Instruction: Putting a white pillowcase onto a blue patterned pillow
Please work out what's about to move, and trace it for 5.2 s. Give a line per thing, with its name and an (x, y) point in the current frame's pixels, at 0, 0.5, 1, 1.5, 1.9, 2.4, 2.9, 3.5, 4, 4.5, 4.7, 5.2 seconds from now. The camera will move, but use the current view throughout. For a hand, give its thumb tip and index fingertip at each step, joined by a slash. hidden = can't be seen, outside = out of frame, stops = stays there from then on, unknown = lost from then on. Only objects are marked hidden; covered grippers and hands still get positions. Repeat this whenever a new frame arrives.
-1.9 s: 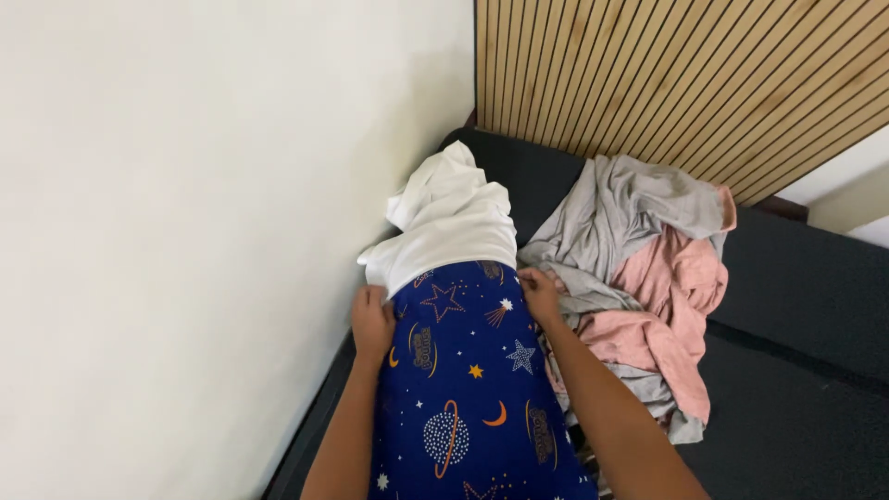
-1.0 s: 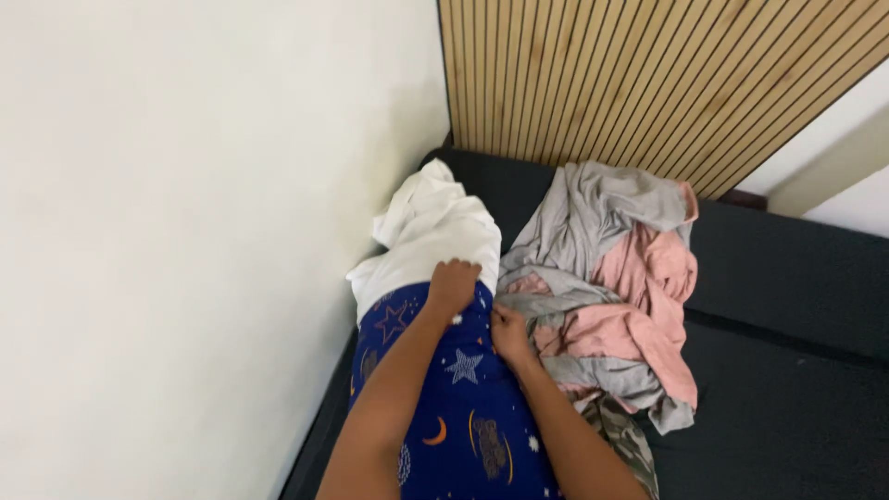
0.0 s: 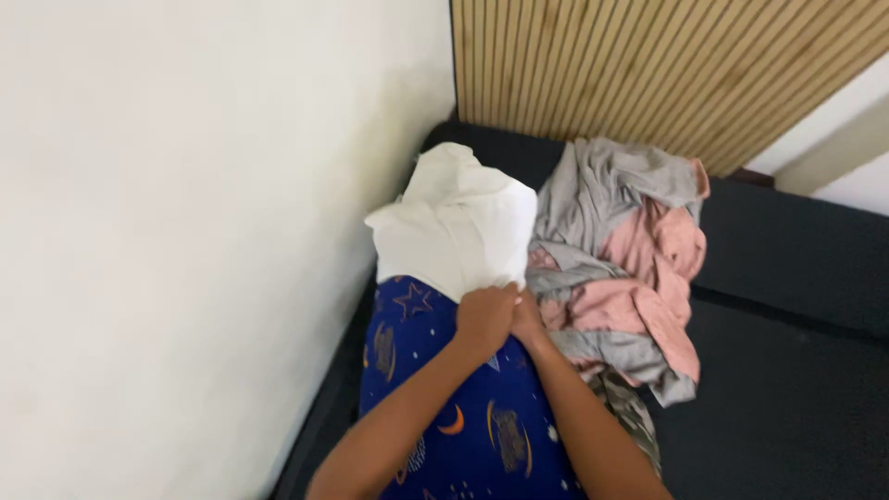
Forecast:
blue space-patterned pillow: (456, 392) (475, 395) (467, 410) (463, 404) (440, 423) (441, 422) (421, 413) (410, 406) (406, 415) (405, 429) (404, 429) (401, 413)
white pillowcase: (456, 225) (473, 227) (464, 246) (446, 241) (421, 258) (423, 255) (395, 248) (402, 229) (401, 237) (428, 252) (430, 256) (406, 239)
left hand: (516, 300)/(511, 296) (415, 282)/(417, 272) (412, 296)/(411, 297) (405, 290)/(406, 292) (348, 312)/(343, 303) (371, 357)/(369, 344) (343, 333)/(340, 322) (331, 321)/(327, 314) (380, 346)/(390, 330) (362, 306)/(361, 295) (365, 298)/(368, 287) (370, 297)/(369, 291)
right hand: (495, 303)/(502, 283) (526, 306)/(532, 302) (409, 346)/(431, 315) (426, 313)/(429, 300) (401, 329)/(402, 315) (410, 321)/(418, 298) (417, 299)/(417, 297) (433, 293)/(433, 296) (404, 313)/(405, 320) (430, 321)/(423, 331) (415, 347)/(405, 355) (384, 351)/(405, 323)

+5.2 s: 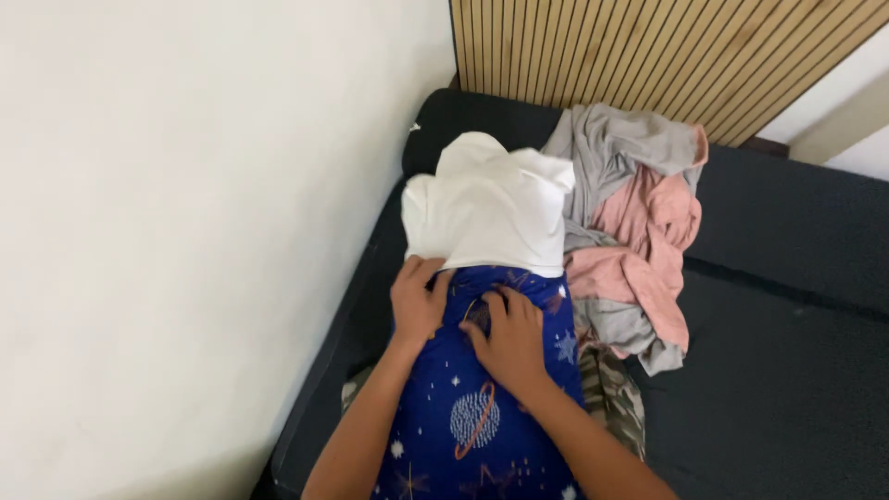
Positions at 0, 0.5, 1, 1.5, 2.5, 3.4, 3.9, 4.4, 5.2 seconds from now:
blue space-patterned pillow: (483, 382) (482, 360) (492, 383) (498, 390) (480, 347) (449, 367) (464, 378) (458, 389) (445, 378)
white pillowcase: (486, 211) (471, 193) (490, 201) (491, 204) (459, 197) (460, 188) (448, 207) (420, 208) (426, 217)
left hand: (448, 268)/(447, 263) (383, 264)/(375, 255) (399, 262)/(398, 247) (393, 302)/(394, 290) (444, 232)/(442, 224) (440, 248)/(438, 237) (495, 272)/(496, 274) (471, 271)/(465, 282) (479, 270)/(471, 275)
right hand: (465, 322)/(486, 296) (493, 271)/(495, 284) (498, 308)/(488, 321) (502, 314)/(492, 332) (531, 270)/(537, 282) (488, 298)/(490, 302) (489, 292)/(493, 290) (495, 242)/(491, 241) (488, 261)/(485, 255)

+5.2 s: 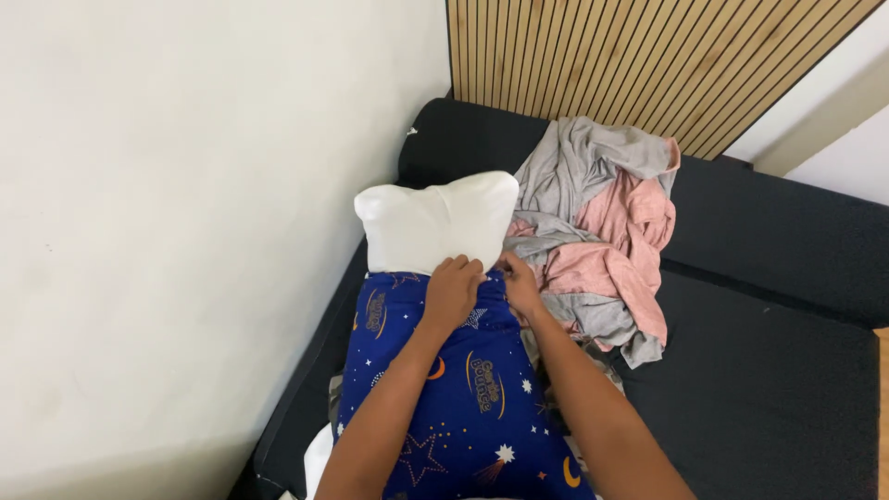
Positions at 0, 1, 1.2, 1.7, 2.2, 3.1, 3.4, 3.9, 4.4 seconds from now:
blue space-patterned pillow: (444, 378) (459, 373) (472, 368) (476, 362) (460, 371) (463, 368) (456, 371) (451, 388) (448, 374)
white pillowcase: (436, 222) (477, 219) (482, 224) (468, 216) (458, 161) (454, 188) (451, 197) (459, 208) (456, 191)
left hand: (484, 274)/(477, 278) (481, 262)/(474, 257) (490, 270)/(495, 263) (421, 263)/(423, 257) (401, 286)/(401, 285) (416, 280)/(408, 280) (388, 271)/(393, 267) (386, 284)/(386, 286) (372, 266)/(382, 277)
right hand: (493, 269)/(490, 263) (516, 282)/(517, 277) (530, 266)/(538, 272) (514, 255)/(512, 259) (505, 265)/(504, 278) (505, 269)/(512, 288) (502, 264)/(514, 264) (483, 277)/(487, 278) (492, 271)/(491, 277)

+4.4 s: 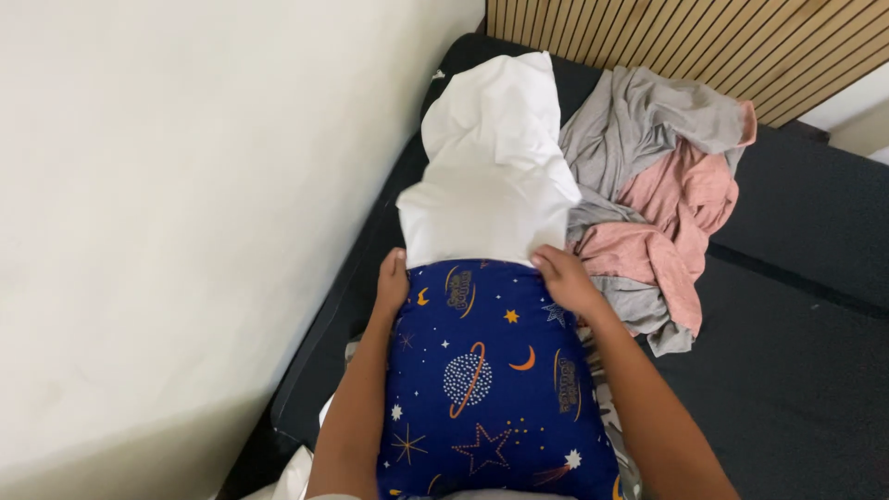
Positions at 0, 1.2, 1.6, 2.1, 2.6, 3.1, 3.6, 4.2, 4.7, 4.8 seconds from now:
blue space-patterned pillow: (486, 364) (502, 362) (507, 369) (489, 365) (482, 353) (482, 359) (461, 369) (468, 369) (477, 374) (478, 370)
white pillowcase: (492, 169) (491, 174) (502, 174) (480, 166) (482, 155) (475, 164) (440, 173) (484, 181) (471, 190) (476, 185)
left hand: (400, 251)/(410, 262) (422, 241)/(419, 241) (435, 253)/(432, 246) (402, 245)/(405, 235) (421, 248)/(418, 237) (408, 270)/(413, 263) (502, 232)/(499, 215) (538, 278)/(526, 266) (513, 253)/(518, 241) (532, 243)/(531, 233)
right hand: (533, 258)/(531, 264) (481, 242)/(481, 255) (488, 291)/(489, 306) (481, 271)/(491, 287) (493, 260)/(494, 249) (533, 265)/(538, 260) (488, 275)/(484, 260) (494, 278)/(499, 276) (510, 267)/(500, 259) (509, 272)/(500, 260)

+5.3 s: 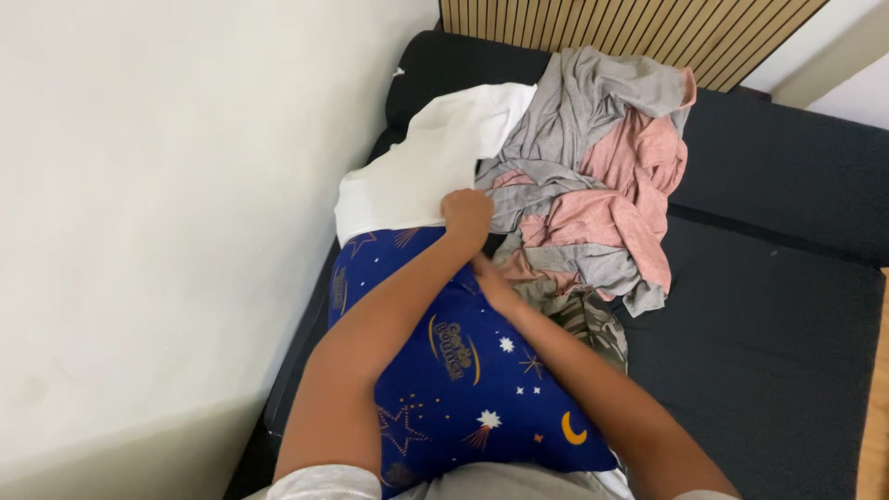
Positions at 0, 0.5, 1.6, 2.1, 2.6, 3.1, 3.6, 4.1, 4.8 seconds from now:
blue space-patterned pillow: (438, 347) (444, 350) (451, 357) (446, 373) (405, 351) (386, 351) (376, 357) (373, 362) (373, 351)
white pillowcase: (428, 164) (457, 176) (442, 190) (456, 218) (384, 249) (361, 221) (360, 220) (325, 205) (336, 199)
left hand: (474, 212)/(474, 214) (509, 270)/(509, 260) (373, 255)/(379, 242) (392, 290)/(386, 280) (320, 303)/(320, 285) (327, 276)/(325, 274) (314, 265)/(306, 260) (271, 256)/(270, 260) (299, 274)/(305, 258)
right hand: (453, 269)/(456, 241) (448, 265)/(447, 247) (491, 264)/(491, 268) (408, 323)/(411, 301) (394, 298)/(411, 312) (384, 277)/(400, 279) (330, 302)/(346, 285) (299, 310)/(299, 295) (318, 255)/(316, 240)

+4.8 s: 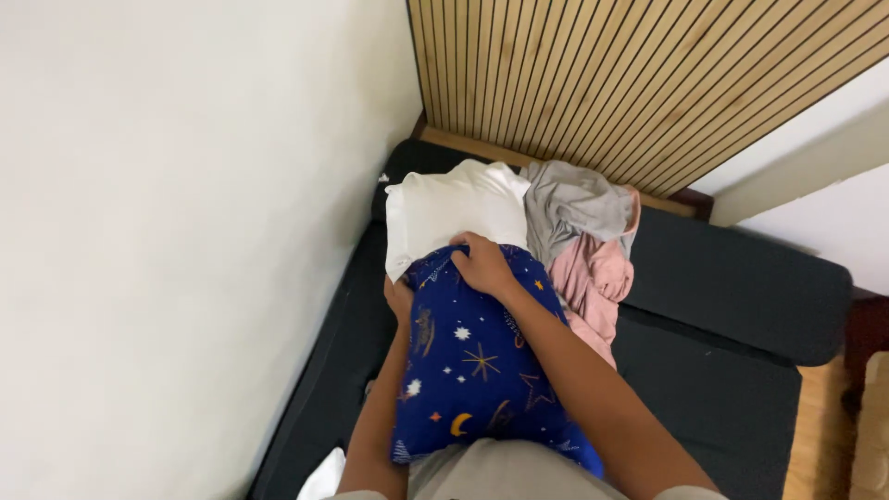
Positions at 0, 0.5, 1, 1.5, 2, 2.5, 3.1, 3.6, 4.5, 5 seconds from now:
blue space-patterned pillow: (479, 344) (483, 348) (472, 342) (495, 338) (462, 335) (479, 316) (531, 316) (523, 302) (486, 340) (485, 352)
white pillowcase: (453, 211) (467, 186) (453, 165) (452, 208) (438, 198) (425, 162) (433, 209) (440, 203) (427, 218) (430, 227)
left hand: (400, 277)/(403, 265) (408, 264)/(408, 249) (420, 248)/(416, 234) (436, 301)/(443, 295) (406, 272)/(401, 273) (374, 226)/(382, 229) (464, 253)/(465, 233) (440, 269)/(433, 256) (414, 274)/(407, 268) (402, 282)/(400, 276)
right hand: (455, 254)/(450, 242) (463, 234)/(455, 236) (473, 239)/(461, 240) (541, 235)/(528, 225) (441, 256)/(438, 242) (521, 244)/(523, 245) (632, 253)/(611, 253) (594, 321)/(590, 300) (465, 239)/(460, 226) (496, 239)/(499, 244)

